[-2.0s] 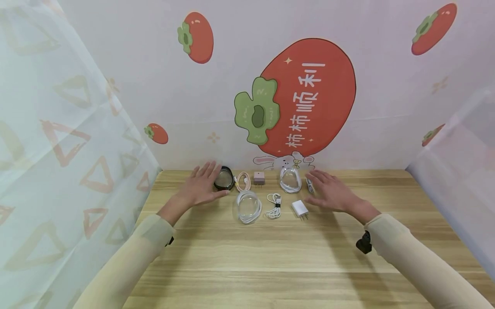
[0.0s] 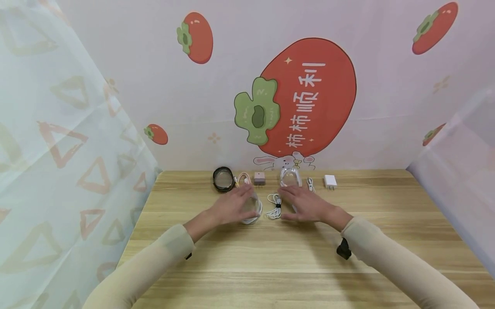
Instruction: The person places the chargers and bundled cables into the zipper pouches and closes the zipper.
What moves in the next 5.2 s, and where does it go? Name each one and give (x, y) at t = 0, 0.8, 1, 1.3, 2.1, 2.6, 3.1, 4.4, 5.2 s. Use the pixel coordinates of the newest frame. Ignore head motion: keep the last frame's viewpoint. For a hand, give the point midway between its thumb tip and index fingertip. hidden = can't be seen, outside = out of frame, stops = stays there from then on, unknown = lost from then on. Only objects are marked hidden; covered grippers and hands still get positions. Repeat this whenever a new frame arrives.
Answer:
bundled white cable with black tie: (275, 206) (275, 206) (275, 206) (274, 206) (275, 207) (275, 206) (276, 205) (258, 204) (257, 206)
right hand: (280, 204) (275, 207) (274, 207) (273, 207) (273, 208) (273, 209) (274, 207) (258, 203) (255, 208)

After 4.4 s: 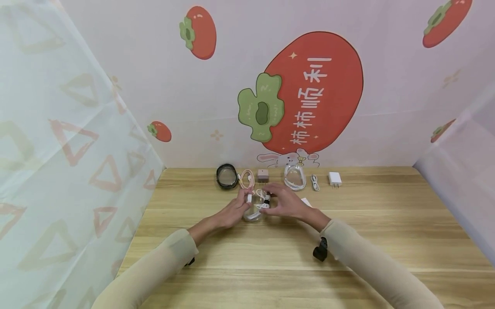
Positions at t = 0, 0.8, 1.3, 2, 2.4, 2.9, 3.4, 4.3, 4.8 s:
right hand: (261, 201) (258, 206) (256, 207) (254, 206) (257, 207) (255, 208) stops

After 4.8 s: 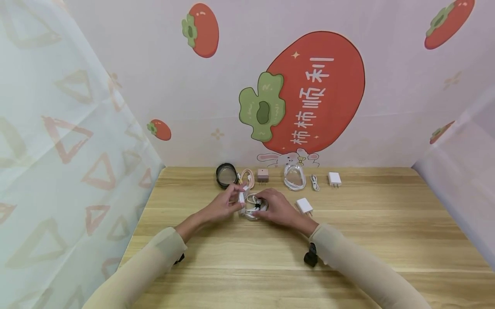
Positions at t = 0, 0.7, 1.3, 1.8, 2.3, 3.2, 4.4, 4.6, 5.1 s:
right hand: (253, 206) (252, 206) (253, 205) (252, 206) (252, 205) (257, 201) (286, 195) (290, 196) (296, 203)

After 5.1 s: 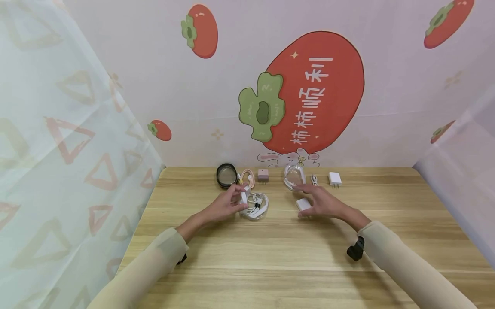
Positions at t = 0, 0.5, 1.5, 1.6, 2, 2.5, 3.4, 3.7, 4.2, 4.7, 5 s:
white charger: (304, 205) (304, 206) (304, 206) (304, 207) (302, 204) (297, 200) (285, 199) (281, 199) (274, 200) (267, 200) (263, 200)
right hand: (296, 203) (299, 206) (299, 209) (298, 210) (297, 208) (292, 203) (280, 202) (276, 202) (269, 202) (261, 203) (257, 203)

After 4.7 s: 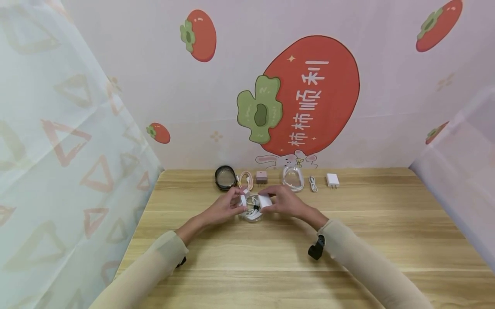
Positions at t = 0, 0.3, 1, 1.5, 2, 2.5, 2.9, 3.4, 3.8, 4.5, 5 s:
white charger: (265, 201) (261, 201) (257, 202) (254, 203) stops
left hand: (245, 204) (245, 204) (246, 203) (246, 203) (246, 204) (247, 202) (250, 201) (255, 200) (253, 196) (253, 202) (255, 202)

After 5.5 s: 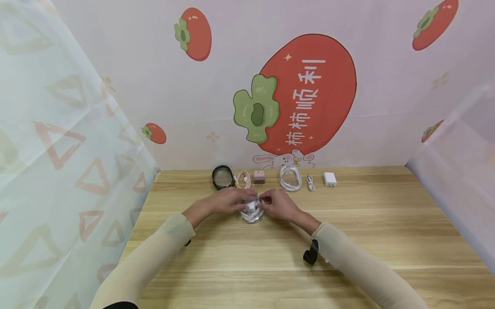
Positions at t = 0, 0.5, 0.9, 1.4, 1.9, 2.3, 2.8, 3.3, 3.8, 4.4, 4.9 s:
right hand: (259, 203) (258, 202) (256, 199) (257, 197) (259, 197) (263, 200) (269, 206) (269, 215) (266, 220) (264, 220) (262, 219)

